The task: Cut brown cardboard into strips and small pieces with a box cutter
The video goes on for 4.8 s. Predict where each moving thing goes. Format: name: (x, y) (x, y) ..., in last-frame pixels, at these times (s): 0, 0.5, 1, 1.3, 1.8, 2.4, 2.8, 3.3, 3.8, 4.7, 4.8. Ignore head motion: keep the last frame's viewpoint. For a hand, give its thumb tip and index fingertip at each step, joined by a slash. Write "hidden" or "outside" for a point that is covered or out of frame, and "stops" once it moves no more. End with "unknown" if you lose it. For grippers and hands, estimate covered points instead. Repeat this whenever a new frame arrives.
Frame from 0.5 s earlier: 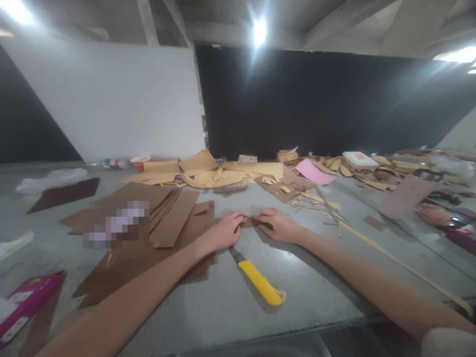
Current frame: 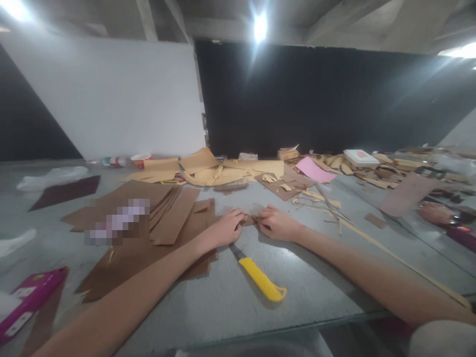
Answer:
yellow box cutter: (257, 276) (257, 276) (257, 276) (257, 276) (257, 276) (263, 233) (281, 195) (272, 208) (265, 211) (253, 217) (253, 217)
brown cardboard strip: (249, 220) (252, 222) (253, 242) (254, 240) (254, 212) (251, 206) (252, 204) (249, 204) (253, 202) stops
left hand: (240, 225)/(249, 225) (240, 226)/(249, 226) (236, 223)/(245, 228) (234, 226)/(253, 223) (233, 219)/(241, 209) (235, 218)/(242, 213) (242, 221)/(245, 214) stops
right hand: (259, 225)/(258, 227) (265, 227)/(270, 234) (255, 221)/(250, 211) (257, 218)/(251, 212) (257, 262)/(244, 244) (270, 240)/(250, 233) (283, 201)/(276, 184) (272, 214)/(266, 194) unknown

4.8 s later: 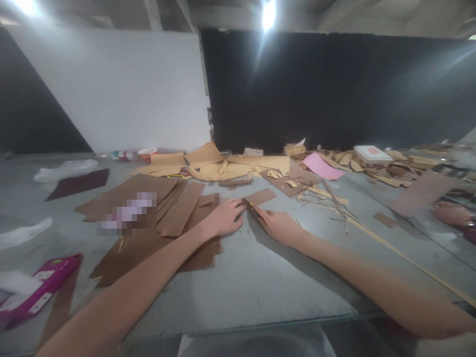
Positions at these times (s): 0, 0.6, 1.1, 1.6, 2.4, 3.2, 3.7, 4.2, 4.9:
yellow box cutter: (257, 212) (256, 212) (256, 211) (255, 211) (259, 212) (267, 218) (271, 219) (261, 248) (268, 250)
brown cardboard strip: (257, 198) (257, 198) (257, 198) (257, 198) (257, 198) (257, 198) (256, 199) (259, 214) (263, 223)
left hand: (242, 216)/(250, 208) (241, 216)/(251, 209) (241, 213)/(248, 206) (240, 213)/(248, 209) (242, 212)/(245, 210) (243, 212)/(245, 210) (242, 212)/(244, 213) (245, 214)/(241, 206) (261, 226)/(256, 226)
right hand: (259, 220)/(253, 205) (258, 218)/(252, 204) (257, 217)/(251, 201) (257, 217)/(250, 201) (261, 217)/(251, 202) (271, 225)/(258, 210) (273, 225)/(263, 210) (267, 257)/(255, 236) (266, 217)/(272, 221)

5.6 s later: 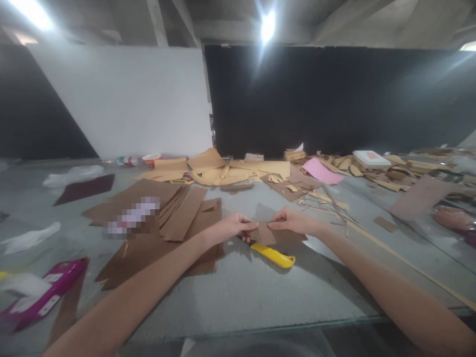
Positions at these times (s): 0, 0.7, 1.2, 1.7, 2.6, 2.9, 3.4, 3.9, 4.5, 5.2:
brown cardboard strip: (274, 234) (275, 235) (280, 236) (284, 232) (271, 217) (263, 222) (257, 239) (245, 228) (261, 210) (256, 212)
small brown cardboard piece: hidden hidden (254, 239) (248, 240) (213, 203) stops
left hand: (262, 226)/(260, 235) (263, 230)/(258, 240) (263, 233)/(258, 242) (258, 234)/(252, 240) (227, 199)/(226, 186) (253, 211)/(253, 227) (257, 222)/(252, 226) (257, 222)/(260, 222) (240, 209)/(245, 201) (236, 221)/(252, 216)
right hand: (267, 227)/(275, 235) (268, 228)/(277, 236) (269, 229)/(276, 237) (272, 224)/(280, 232) (267, 207)/(269, 214) (262, 210)/(262, 218) (262, 211)/(264, 217) (262, 213)/(261, 215) (274, 201)/(274, 206) (267, 215)/(268, 218)

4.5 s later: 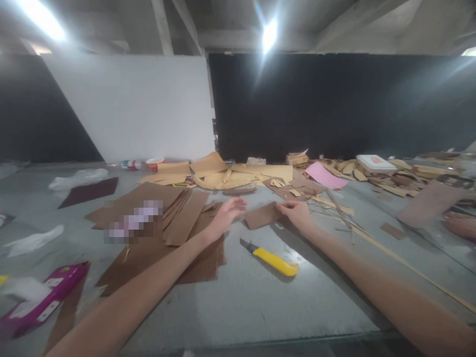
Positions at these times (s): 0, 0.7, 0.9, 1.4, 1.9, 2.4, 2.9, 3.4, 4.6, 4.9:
left hand: (242, 214)/(248, 205) (238, 226)/(254, 221) (238, 226)/(255, 221) (238, 227)/(256, 222) (239, 226)/(256, 222) (246, 222)/(255, 225) (254, 223)/(267, 217) stops
right hand: (277, 206)/(277, 211) (270, 220)/(271, 223) (270, 221)/(271, 224) (272, 222)/(273, 228) (272, 223)/(274, 231) (272, 224)/(275, 231) (273, 223)/(275, 232) (274, 222)/(265, 217) (280, 220)/(274, 220) (281, 225)/(266, 215)

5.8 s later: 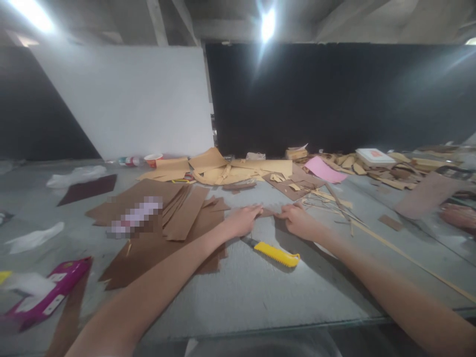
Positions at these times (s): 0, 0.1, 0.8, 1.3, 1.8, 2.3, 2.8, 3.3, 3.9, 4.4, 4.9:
brown cardboard strip: (269, 212) (269, 212) (269, 212) (267, 212) (265, 211) (268, 211) (264, 211) (266, 210) (261, 209) (265, 210) (258, 214)
left hand: (252, 219)/(265, 210) (252, 219)/(266, 210) (251, 219)/(265, 209) (250, 218)/(264, 208) (250, 218)/(263, 209) (250, 218)/(265, 210) (251, 217)/(264, 207) (249, 217)/(264, 208) (250, 216)/(262, 206) (250, 218)/(263, 206) (249, 212)/(252, 213)
right hand: (290, 219)/(275, 220) (288, 217)/(273, 218) (286, 218)/(279, 222) (282, 217)/(271, 215) (278, 220)/(270, 215) (281, 220)/(279, 223) (276, 218)/(269, 216) (279, 220)/(276, 222) (267, 215)/(263, 213) (275, 219)/(276, 220) (273, 221)/(283, 227)

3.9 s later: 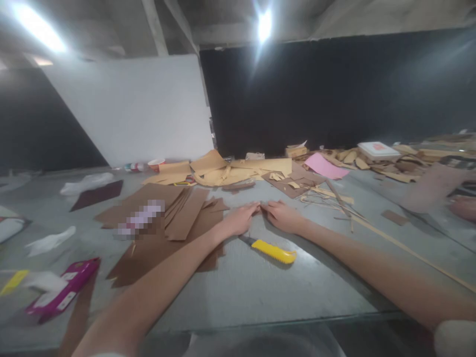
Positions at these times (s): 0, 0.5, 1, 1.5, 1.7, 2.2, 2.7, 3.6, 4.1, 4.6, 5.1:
yellow box cutter: (269, 249) (269, 249) (269, 249) (266, 251) (276, 224) (280, 200) (274, 204) (265, 210) stops
brown cardboard strip: (260, 208) (264, 209) (257, 213) (259, 210) (260, 207) (258, 200) stops
left hand: (250, 216)/(261, 205) (249, 217)/(262, 205) (248, 211)/(252, 212) (246, 211)/(256, 208) (246, 212)/(254, 208) (249, 216)/(255, 208) (249, 216)/(257, 207) (250, 215)/(260, 207) (249, 215)/(257, 207) (247, 213)/(254, 210) (247, 213)/(252, 212)
right hand: (266, 214)/(262, 212) (274, 218)/(275, 219) (271, 220)/(282, 225) (278, 258)/(276, 250) (282, 226)/(284, 227) (288, 200)/(287, 203) unknown

